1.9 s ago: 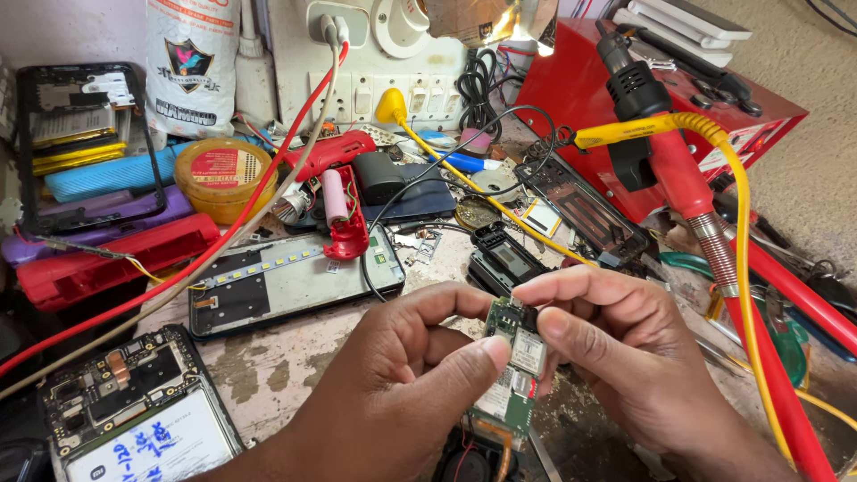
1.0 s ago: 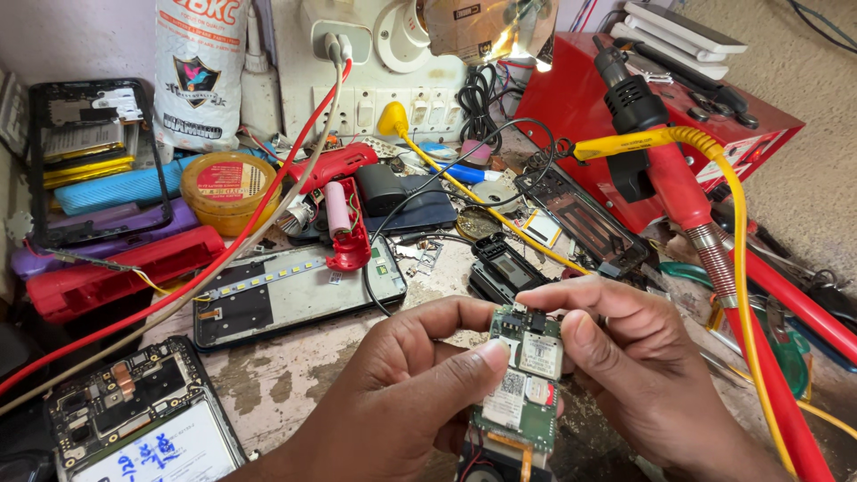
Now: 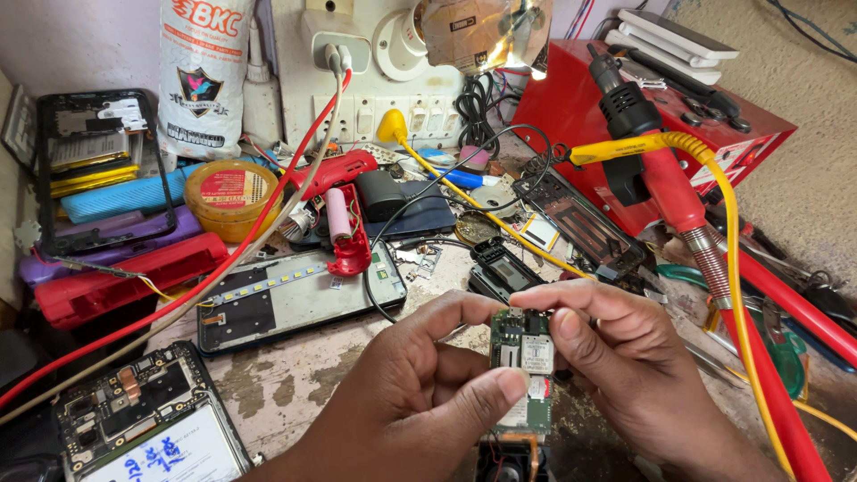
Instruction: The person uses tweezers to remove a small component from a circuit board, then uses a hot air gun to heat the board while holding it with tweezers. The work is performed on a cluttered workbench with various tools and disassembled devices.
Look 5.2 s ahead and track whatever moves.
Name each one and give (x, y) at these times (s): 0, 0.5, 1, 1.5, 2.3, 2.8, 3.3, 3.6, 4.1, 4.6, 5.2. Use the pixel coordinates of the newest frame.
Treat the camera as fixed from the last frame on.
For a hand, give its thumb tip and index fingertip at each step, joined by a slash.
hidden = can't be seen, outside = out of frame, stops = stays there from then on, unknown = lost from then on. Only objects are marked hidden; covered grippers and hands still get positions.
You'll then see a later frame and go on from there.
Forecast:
green phone circuit board with speaker and screen: (521, 398) (536, 394) (538, 388) (536, 389) (527, 380) (536, 390) (544, 389) (549, 390) (532, 388) (515, 358) (433, 310)
left hand: (512, 383)/(519, 334) (529, 411)/(514, 340) (560, 434)/(524, 334) (525, 383)/(510, 302) (513, 381)/(495, 303) (481, 331)/(492, 355) (480, 322)/(474, 367) (482, 325)/(477, 375) (482, 332)/(480, 363) (494, 381)/(485, 356) (454, 333)/(453, 287)
right hand: (559, 319)/(521, 308) (559, 318)/(522, 313) (552, 324)/(519, 324) (573, 314)/(534, 298) (558, 336)/(547, 348) (532, 341)/(522, 366) (547, 334)/(514, 351) (556, 331)/(519, 345) (532, 341)/(515, 359) (498, 389)/(481, 348) (498, 393)/(501, 359)

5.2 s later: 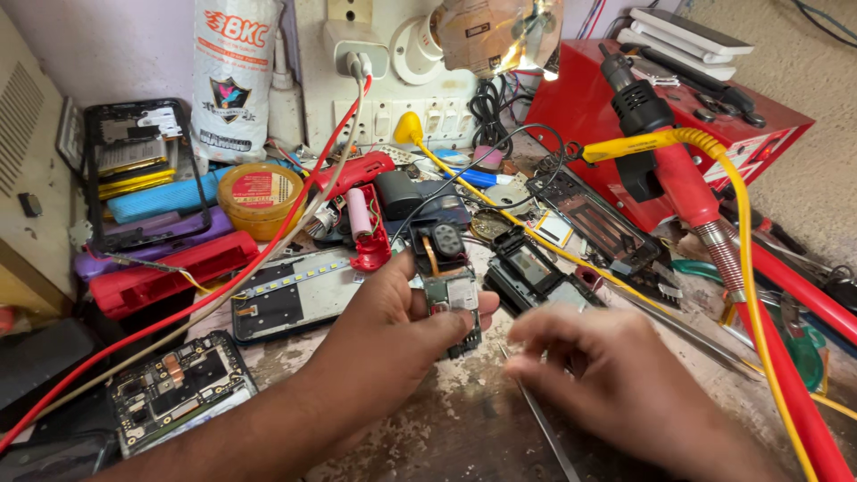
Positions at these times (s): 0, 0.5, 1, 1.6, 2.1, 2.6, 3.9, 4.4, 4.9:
green phone circuit board with speaker and screen: (451, 295) (457, 293) (456, 313) (456, 316) (459, 324) (470, 318) (477, 317) stops
metal tweezers: (542, 422) (503, 372) (566, 352) (589, 370) (551, 363) (573, 362) (578, 358) (582, 361) (580, 365)
left hand: (472, 315)/(470, 273) (455, 302)/(480, 278) (467, 338)/(480, 288) (472, 348)/(479, 279) (470, 347)/(487, 267) (468, 355)/(490, 265) (479, 361)/(505, 248) stops
right hand: (514, 372)/(516, 341) (555, 431)/(522, 374) (587, 360)/(605, 309) (613, 350)/(586, 329) (549, 378)/(534, 366) (551, 378)/(545, 364) (546, 376)/(539, 364) (550, 379)/(544, 365) (545, 385)/(538, 370)

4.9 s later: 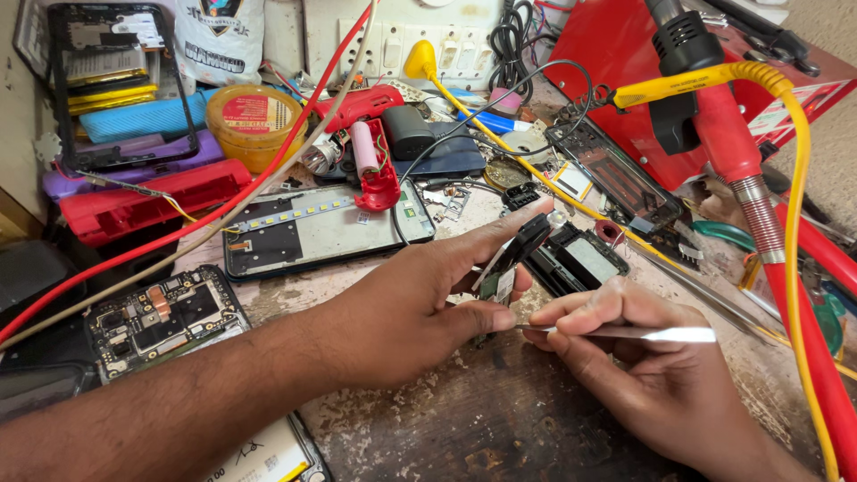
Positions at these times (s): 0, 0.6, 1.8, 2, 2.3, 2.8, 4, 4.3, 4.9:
green phone circuit board with speaker and screen: (503, 273) (491, 268) (552, 453) (547, 433) (543, 437) (537, 436) (529, 410) (534, 415) (537, 418)
metal tweezers: (617, 332) (633, 315) (714, 374) (708, 391) (708, 397) (713, 409) (686, 436) (683, 436) (684, 449)
left hand: (495, 324)/(544, 200) (508, 321)/(522, 214) outside/(558, 412) outside/(553, 393) outside/(551, 388) outside/(537, 396) outside/(540, 356) outside/(539, 355) outside/(528, 338)
right hand: (565, 350)/(559, 334) (582, 326)/(597, 302) (691, 378)/(671, 338) (677, 392)/(652, 364) (697, 390)/(668, 371) (672, 412)/(659, 383) (649, 451)/(637, 443) (645, 449)/(636, 438) (637, 461)/(632, 448)

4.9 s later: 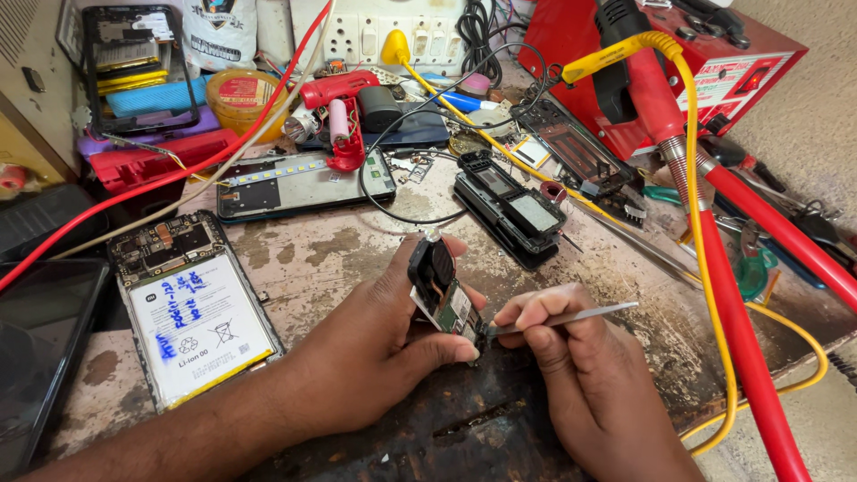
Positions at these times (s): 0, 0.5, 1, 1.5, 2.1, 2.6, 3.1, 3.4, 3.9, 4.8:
green phone circuit board with speaker and screen: (450, 300) (442, 291) (435, 282) (436, 300) (432, 282) (442, 285) (445, 278) (448, 280) (435, 271) (443, 310)
metal tweezers: (562, 319) (572, 328) (585, 297) (595, 309) (591, 315) (597, 305) (593, 307) (587, 309) (583, 302) (570, 321)
left hand: (469, 350)/(448, 243) (462, 343)/(450, 238) (455, 333)/(452, 231) (469, 353)/(466, 266) (457, 325)/(447, 231) (450, 298)/(460, 258) (456, 305)/(464, 254) (457, 307)/(465, 256) (444, 288)/(445, 233) (450, 328)/(455, 238)
right hand: (528, 330)/(524, 321) (534, 335)/(526, 332) (565, 308)/(563, 286) (567, 305)/(569, 299) (564, 306)/(551, 306) (588, 305)/(568, 308) (572, 310)/(561, 304) (567, 312)/(558, 304) (574, 305)/(553, 302) (568, 330)/(559, 299)

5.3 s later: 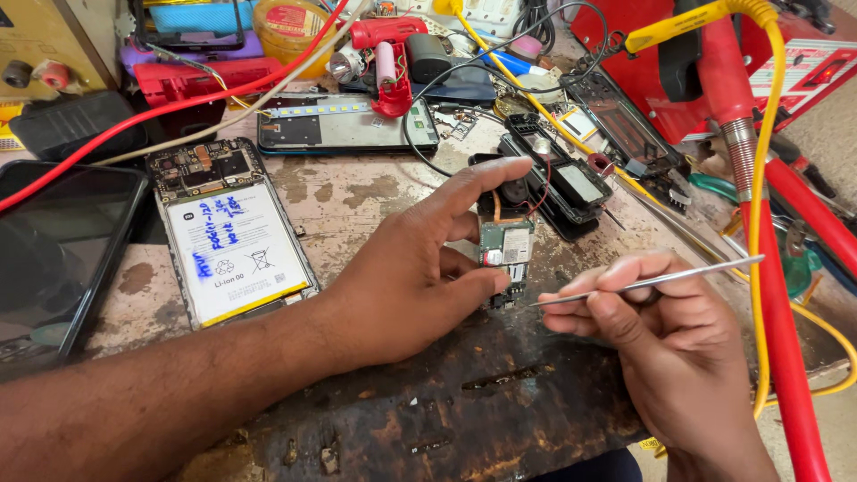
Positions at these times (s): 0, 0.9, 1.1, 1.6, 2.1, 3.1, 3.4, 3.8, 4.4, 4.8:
green phone circuit board with speaker and screen: (506, 241) (521, 233) (520, 233) (518, 234) (513, 227) (517, 231) (516, 230) (517, 231) (487, 220) (501, 242)
metal tweezers: (645, 283) (652, 296) (654, 296) (645, 294) (646, 300) (642, 306) (646, 304) (648, 304) (673, 297) (591, 322)
left hand: (504, 280)/(534, 156) (502, 279)/(533, 121) (501, 279)/(531, 123) (499, 283)/(528, 127) (504, 278)/(519, 118) (506, 282)/(523, 124) (505, 282)/(523, 121) (505, 281)/(527, 121) (495, 243)/(461, 111) (513, 249)/(519, 193)
right hand: (605, 299)/(607, 281) (588, 304)/(599, 296) (589, 305)/(600, 297) (581, 303)/(592, 293) (582, 302)/(589, 291) (576, 311)/(585, 302) (580, 307)/(589, 298) (579, 310)/(594, 299) (620, 291)/(596, 275) (546, 306)/(545, 272)

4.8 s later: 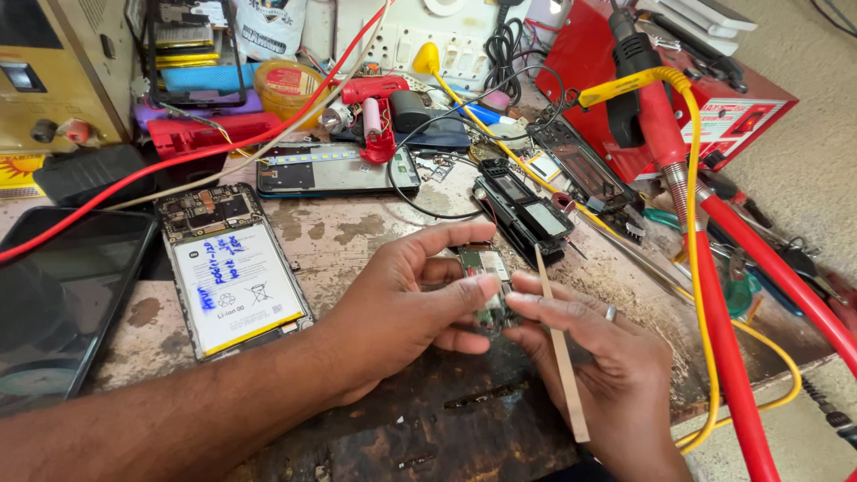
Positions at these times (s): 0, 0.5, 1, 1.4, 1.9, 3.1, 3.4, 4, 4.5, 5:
green phone circuit board with speaker and screen: (482, 278) (509, 267) (495, 271) (484, 278) (487, 299) (500, 285) (492, 266) (495, 302) (487, 286) (494, 304)
metal tweezers: (561, 345) (609, 322) (595, 313) (564, 293) (569, 303) (617, 313) (614, 327) (571, 294) (585, 298) (566, 290)
left hand: (492, 284)/(497, 237) (491, 293)/(496, 267) (489, 303)/(474, 292) (494, 291)/(515, 275) (489, 275)/(515, 305) (507, 299)/(514, 260) (484, 275)/(497, 237) (497, 289)/(522, 274) (481, 262)/(511, 257) (494, 291)/(521, 281)
right hand: (524, 333)/(520, 303) (553, 274)/(559, 249) (533, 273)/(535, 241) (523, 268)/(540, 237) (534, 277)/(547, 255) (554, 273)/(566, 269) (548, 277)/(555, 265) (535, 268)/(544, 246) (536, 288)/(551, 255) (525, 277)/(535, 253)

